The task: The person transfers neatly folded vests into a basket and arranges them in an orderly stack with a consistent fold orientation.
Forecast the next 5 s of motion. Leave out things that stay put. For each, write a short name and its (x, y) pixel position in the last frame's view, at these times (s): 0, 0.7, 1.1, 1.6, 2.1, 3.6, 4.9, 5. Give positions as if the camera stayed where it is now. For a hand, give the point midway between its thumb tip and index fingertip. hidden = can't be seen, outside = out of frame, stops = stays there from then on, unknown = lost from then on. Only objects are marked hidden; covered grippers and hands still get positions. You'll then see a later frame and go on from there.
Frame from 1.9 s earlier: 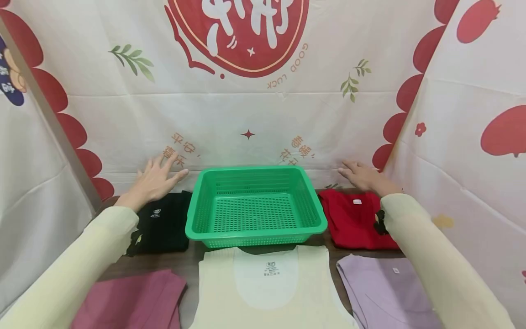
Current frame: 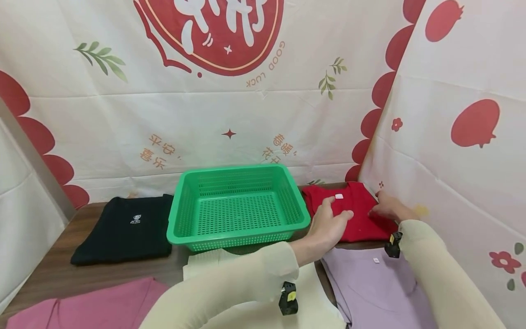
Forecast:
red folded vest: (352, 209) (348, 213) (349, 213) (350, 213) (354, 203) (323, 175) (246, 187) (244, 189)
left hand: (351, 205) (333, 209) (339, 212) (335, 212) (340, 204) (305, 169) (224, 180) (222, 182)

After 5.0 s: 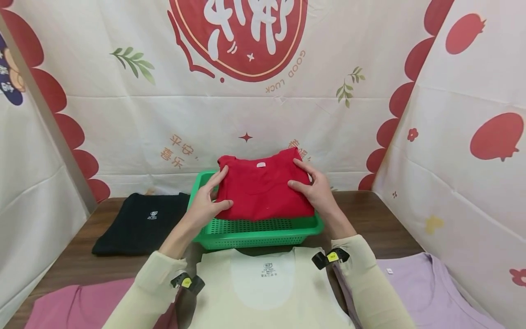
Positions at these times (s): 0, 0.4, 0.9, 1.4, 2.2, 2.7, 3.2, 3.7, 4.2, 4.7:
red folded vest: (263, 189) (261, 194) (259, 196) (257, 197) (256, 202) (255, 204) (254, 206) (253, 209) (253, 212) (254, 214)
left hand: (240, 183) (238, 188) (239, 193) (237, 194) (236, 198) (235, 199) (236, 201) (235, 204) (236, 207) (237, 209)
right hand: (301, 169) (298, 178) (296, 181) (293, 182) (292, 188) (289, 191) (288, 196) (287, 200) (287, 203) (287, 207)

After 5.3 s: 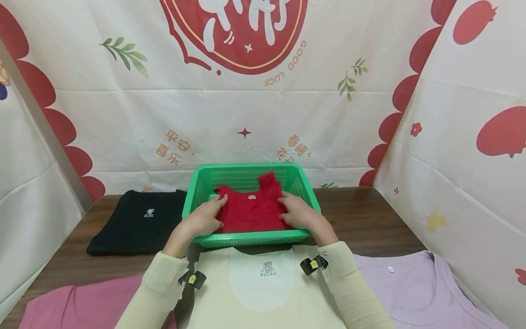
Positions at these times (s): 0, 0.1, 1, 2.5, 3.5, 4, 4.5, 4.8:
left hand: (233, 209) (233, 210) (233, 207) (241, 212) (265, 212) (314, 248) (357, 284) (367, 293)
right hand: (287, 208) (286, 208) (285, 219) (281, 213) (294, 205) (365, 219) (436, 251) (440, 260)

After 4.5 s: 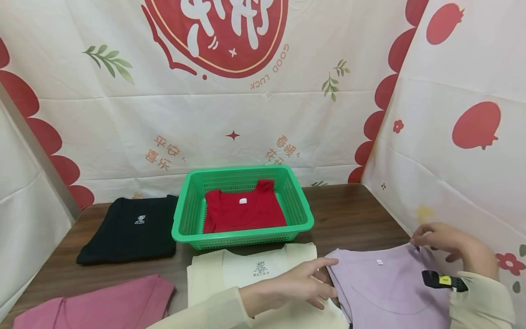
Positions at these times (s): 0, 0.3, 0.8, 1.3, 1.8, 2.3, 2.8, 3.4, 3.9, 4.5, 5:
lilac folded vest: (390, 290) (391, 289) (390, 288) (385, 282) (376, 268) (370, 261) (372, 260) (373, 263) (373, 261) (379, 247) (371, 233)
left hand: (346, 278) (355, 286) (362, 290) (357, 280) (344, 253) (341, 248) (349, 248) (354, 259) (355, 259) (356, 245) (344, 232)
right hand: (421, 242) (425, 251) (424, 254) (417, 244) (407, 231) (411, 240) (406, 242) (405, 247) (400, 241) (409, 224) (405, 218)

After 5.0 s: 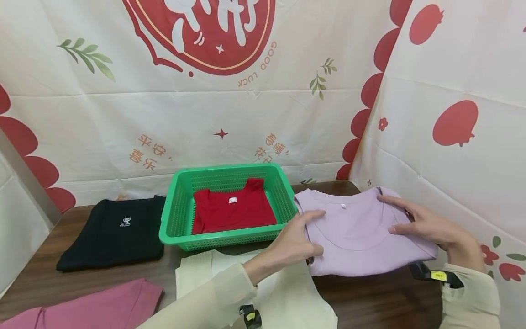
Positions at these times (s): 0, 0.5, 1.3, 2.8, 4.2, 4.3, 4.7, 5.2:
lilac folded vest: (358, 232) (342, 222) (295, 201) (238, 190) (234, 198) stops
left hand: (333, 230) (311, 222) (263, 197) (208, 190) (209, 194) stops
right hand: (390, 214) (380, 204) (339, 189) (283, 177) (279, 183) (279, 183) (276, 184) (274, 187)

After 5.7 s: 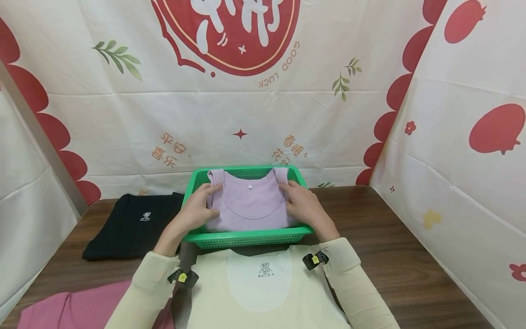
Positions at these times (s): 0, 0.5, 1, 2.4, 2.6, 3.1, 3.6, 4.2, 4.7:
right hand: (291, 192) (292, 194) (292, 194) (291, 195) (291, 195) (290, 196) (290, 198) (290, 203) (289, 203)

